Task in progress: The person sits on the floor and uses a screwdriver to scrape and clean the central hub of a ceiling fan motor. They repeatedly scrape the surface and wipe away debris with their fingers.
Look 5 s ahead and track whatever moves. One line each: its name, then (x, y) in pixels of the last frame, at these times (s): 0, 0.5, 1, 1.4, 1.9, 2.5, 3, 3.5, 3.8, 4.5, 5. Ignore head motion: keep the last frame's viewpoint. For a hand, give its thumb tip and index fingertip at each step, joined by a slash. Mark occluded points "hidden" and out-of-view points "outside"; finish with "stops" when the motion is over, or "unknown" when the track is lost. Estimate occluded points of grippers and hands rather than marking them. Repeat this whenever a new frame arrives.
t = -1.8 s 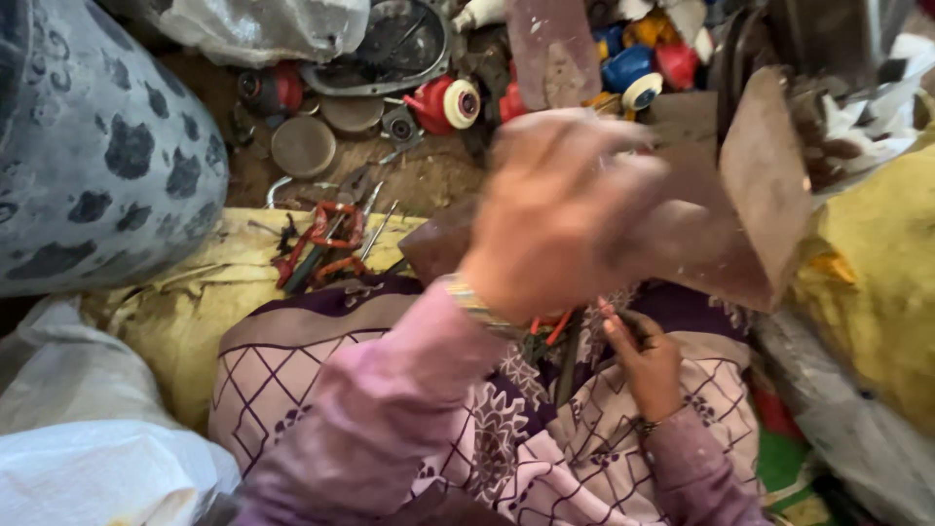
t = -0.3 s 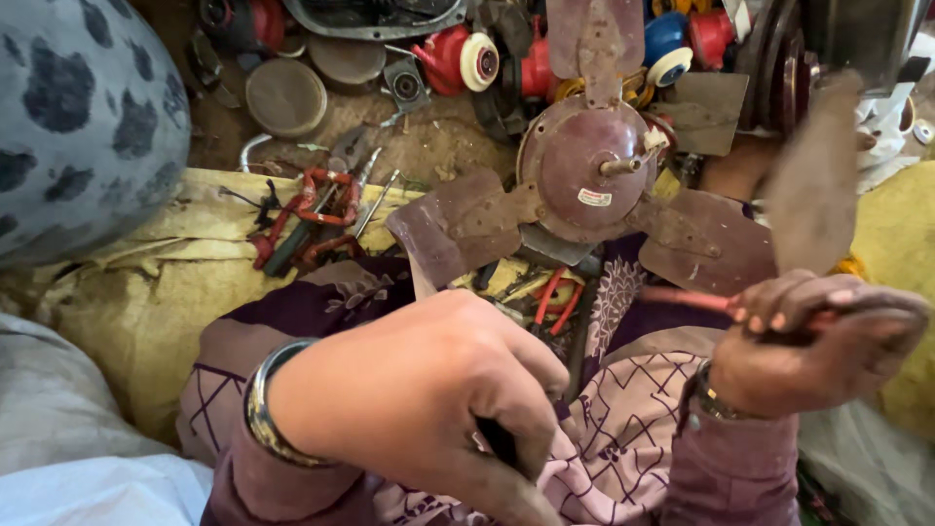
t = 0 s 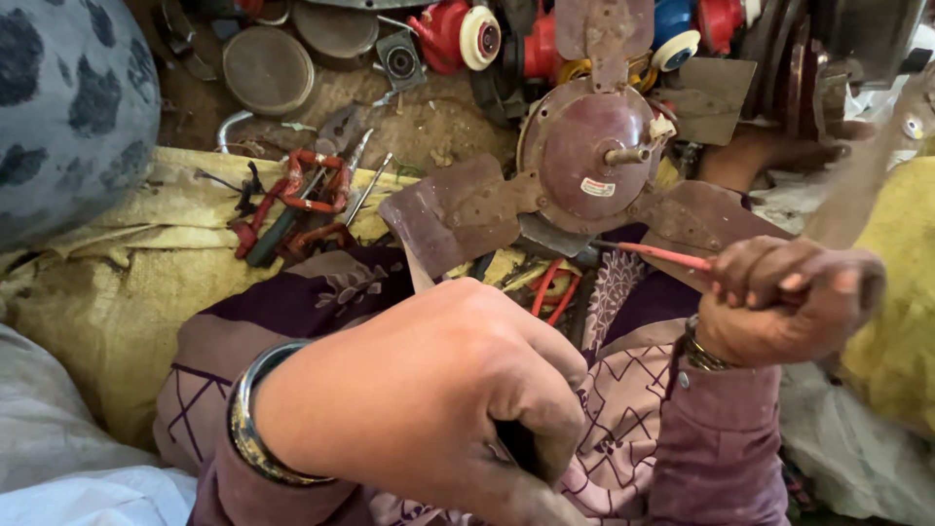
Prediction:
maroon ceiling fan with bent blades: (592, 155) (575, 152) (561, 155) (546, 158) (552, 157) (578, 158) (591, 158) (599, 162) (556, 170) (485, 205) (481, 215)
red screwdriver: (709, 266) (683, 243) (689, 247) (690, 265) (693, 261) (675, 239) (670, 238) (618, 265) (652, 265) (684, 269) (675, 251)
left hand: outside/(529, 480) (554, 521)/(531, 483) outside/(527, 486) outside/(529, 477) (564, 525)/(535, 482) outside/(534, 476) (576, 523)/(520, 454) (559, 525)/(498, 451) outside/(500, 455) outside/(474, 450) (539, 504)/(476, 437)
right hand: (853, 279)/(804, 284) (792, 241)/(757, 255) (806, 245)/(796, 237) (775, 270)/(791, 272) (785, 261)/(795, 264) (766, 209)/(738, 237) (743, 210)/(738, 236) (589, 265)/(601, 264) (719, 273)/(664, 271) (688, 273)/(681, 274) (687, 267)/(690, 251)

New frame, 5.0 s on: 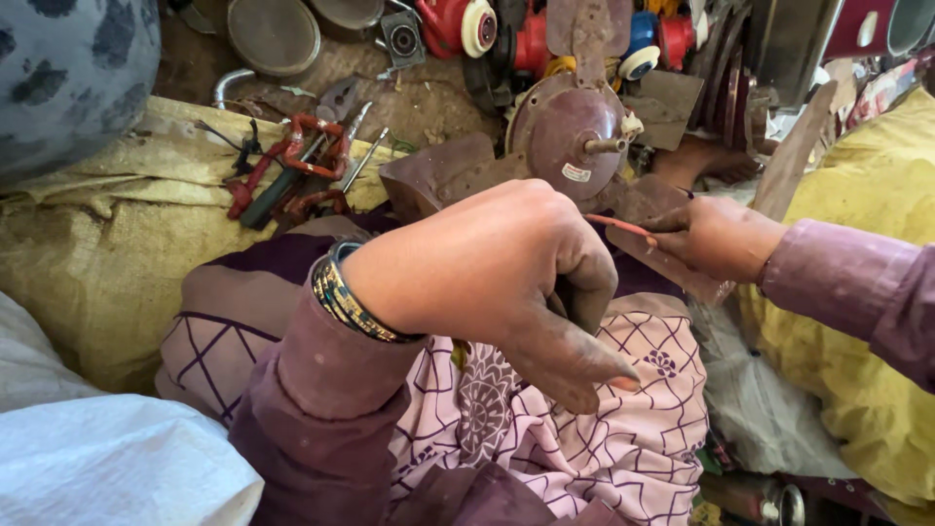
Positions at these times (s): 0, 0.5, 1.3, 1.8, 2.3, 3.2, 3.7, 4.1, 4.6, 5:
maroon ceiling fan with bent blades: (570, 139) (590, 134) (602, 140) (598, 127) (608, 129) (595, 129) (589, 130) (583, 130) (593, 128) (605, 129)
red screwdriver: (643, 232) (640, 228) (621, 218) (641, 236) (660, 219) (660, 219) (657, 220) (654, 219) (650, 217) (633, 214)
right hand: (654, 245)/(653, 234) (658, 245)/(642, 227) (651, 249)/(623, 218) (675, 255)/(648, 226) (679, 232)/(674, 214) (683, 232)/(673, 218) (680, 231)/(671, 217) (677, 224)/(671, 231) (673, 237)/(666, 216) (702, 230)/(650, 202)

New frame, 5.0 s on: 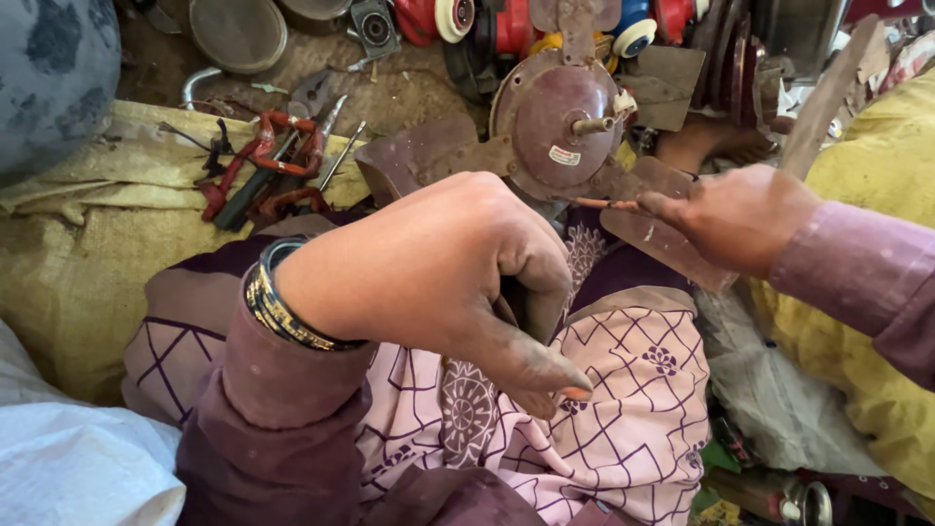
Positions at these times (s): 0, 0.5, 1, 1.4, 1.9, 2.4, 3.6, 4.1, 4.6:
maroon ceiling fan with bent blades: (558, 123) (569, 118) (549, 125) (553, 127) (566, 120) (573, 123) (646, 82) stops
red screwdriver: (628, 206) (629, 209) (635, 208) (631, 208) (626, 205) (623, 211) (649, 191) (637, 185) (642, 183)
left hand: (563, 395)/(517, 346) (564, 394)/(509, 344) (573, 407)/(524, 352) (577, 405)/(518, 349) (566, 400)/(511, 349) (547, 401)/(512, 360) (564, 391)/(504, 332) (544, 398)/(499, 344) (520, 385)/(475, 324)
right hand: (701, 221)/(646, 193) (681, 228)/(654, 199) (652, 218)/(664, 212) (645, 223)/(653, 210) (647, 226)/(638, 205) (652, 229)/(643, 218) (756, 164)/(691, 198) (720, 162)/(685, 207) (707, 173)/(686, 203)

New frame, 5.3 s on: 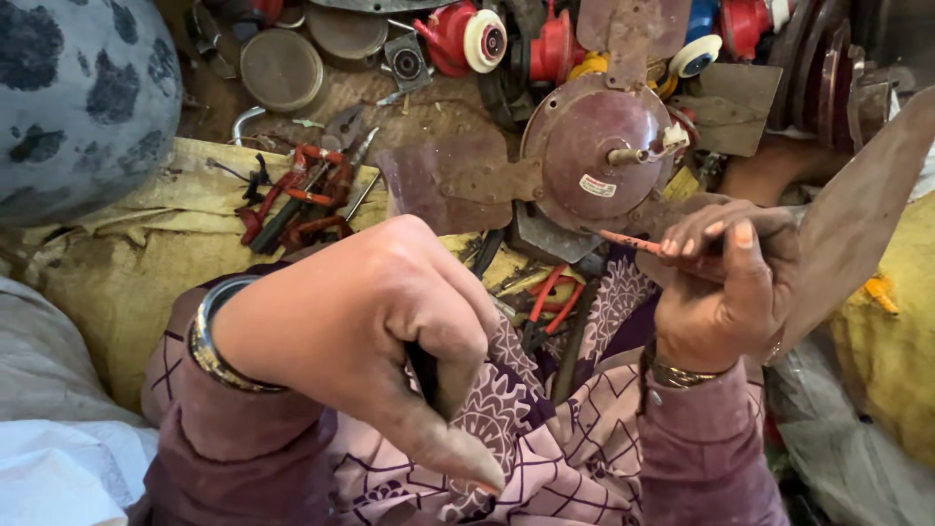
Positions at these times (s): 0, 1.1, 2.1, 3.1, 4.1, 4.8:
maroon ceiling fan with bent blades: (596, 150) (595, 188) (669, 197) (632, 201) (621, 211) (686, 220)
red screwdriver: (660, 248) (644, 248) (555, 300) (560, 296) (667, 302) (498, 370)
left hand: (479, 488)/(414, 409) (469, 463)/(405, 387) (502, 449)/(443, 389) (498, 433)/(447, 387) (503, 419)/(440, 373) (484, 388)/(440, 361)
right hand: (749, 235)/(720, 250) (718, 264)/(721, 284) (458, 394)/(481, 378) (484, 385)/(499, 373) (728, 300)/(679, 295) (516, 419)/(519, 378)

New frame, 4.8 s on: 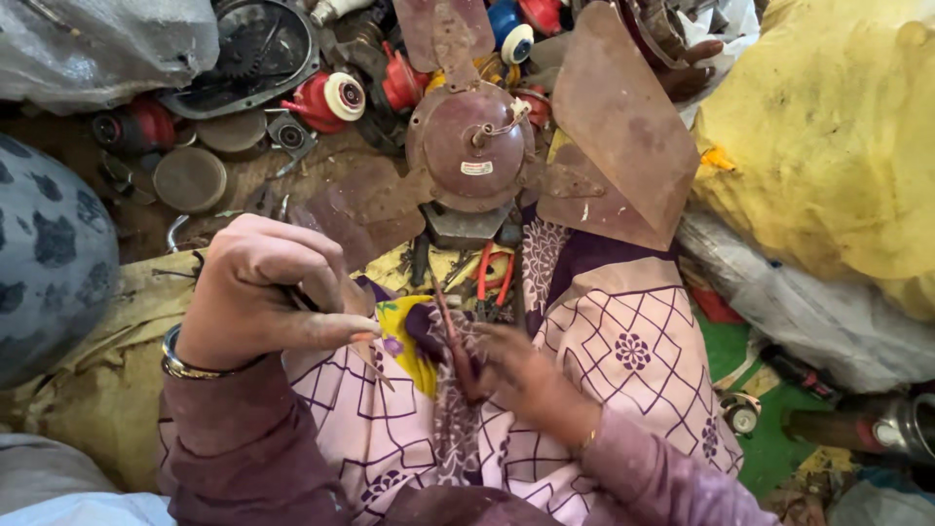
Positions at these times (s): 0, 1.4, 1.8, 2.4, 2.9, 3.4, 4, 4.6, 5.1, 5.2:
maroon ceiling fan with bent blades: (470, 143) (368, 206) (369, 204) (345, 226) (393, 215) (372, 214) (410, 202) (406, 194) (399, 218) (417, 214)
wooden-handled hammer: hidden (505, 337) (532, 291) (536, 290) (574, 203) (474, 212) (454, 232) (667, 131) (465, 276) (481, 309)
left hand: (374, 332)/(330, 324) (382, 259)/(345, 276) (361, 246)/(328, 279) (300, 252)/(313, 269) (221, 375)/(306, 308) (214, 367)/(312, 299) (169, 363)/(299, 293) (146, 358)/(293, 294) (178, 392)/(300, 299) (168, 402)/(294, 303)
right hand: (489, 384)/(478, 347) (524, 362)/(498, 373) (562, 278)/(527, 300) (547, 362)/(552, 337) (515, 269)/(536, 254) (477, 281)/(493, 270) (466, 266)/(487, 283) (513, 233)/(524, 216) (489, 305)/(507, 331) (508, 336)/(522, 366)

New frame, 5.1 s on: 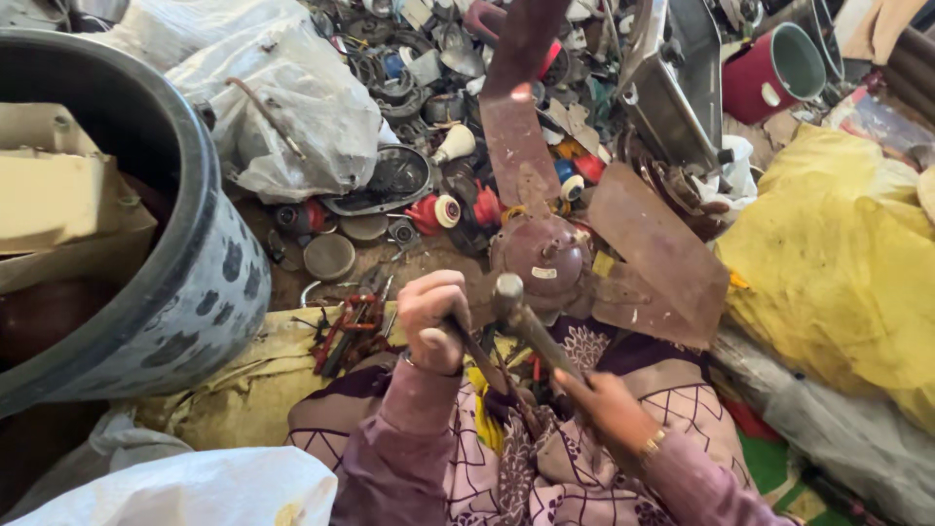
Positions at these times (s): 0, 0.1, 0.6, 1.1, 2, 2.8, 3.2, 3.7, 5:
maroon ceiling fan with bent blades: (541, 260) (552, 258) (577, 256) (579, 246) (577, 229) (579, 204) (575, 212) (555, 235) (515, 247)
wooden-handled hammer: (544, 346) (556, 375) (589, 384) (590, 400) stops
left hand: (420, 333)/(454, 318) (415, 336)/(452, 319) (431, 331)/(458, 321) (434, 323)/(451, 317) (446, 296)/(450, 307) (501, 274)/(488, 305) (490, 273)/(480, 299) (483, 280)/(474, 300) (490, 285)/(479, 290)
right hand: (560, 378)/(574, 406) (577, 407)/(588, 440) (621, 410)/(631, 383) (481, 376)/(477, 369) (676, 346)/(677, 332) (695, 282)/(699, 270) (711, 314)/(715, 301) (684, 435)/(673, 419) (557, 454)/(546, 439)

